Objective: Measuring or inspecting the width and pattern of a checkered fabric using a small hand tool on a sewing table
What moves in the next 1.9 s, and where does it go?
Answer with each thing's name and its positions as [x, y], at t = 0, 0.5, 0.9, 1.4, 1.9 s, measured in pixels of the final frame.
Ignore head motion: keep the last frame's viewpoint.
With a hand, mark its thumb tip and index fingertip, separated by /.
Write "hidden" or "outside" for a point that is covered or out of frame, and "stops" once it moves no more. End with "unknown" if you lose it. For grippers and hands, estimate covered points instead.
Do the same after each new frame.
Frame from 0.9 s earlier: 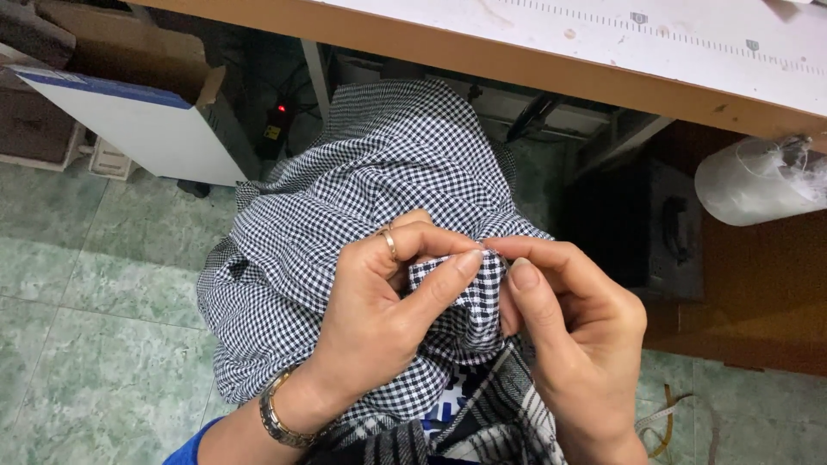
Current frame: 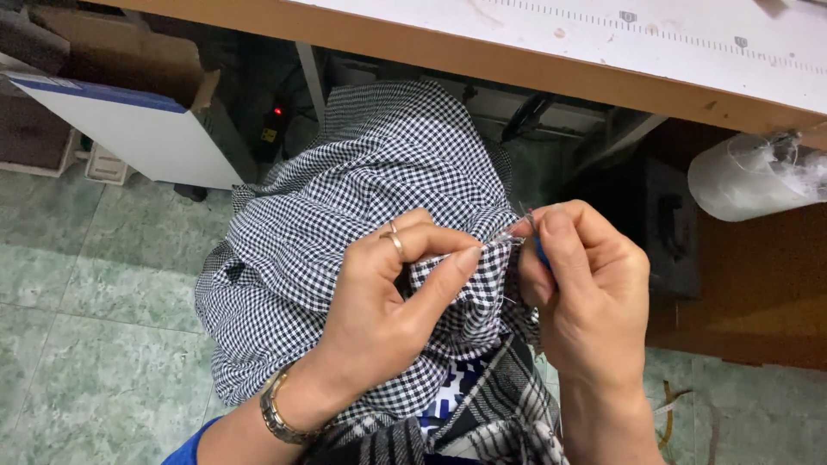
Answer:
small blue-handled sewing tool: [540, 245] [567, 251] [591, 256] [577, 275] [562, 295]
right hand: [553, 210]/[521, 237] [587, 224]/[563, 212] [519, 236]/[528, 245] [544, 275]/[512, 239] [518, 273]/[496, 240]

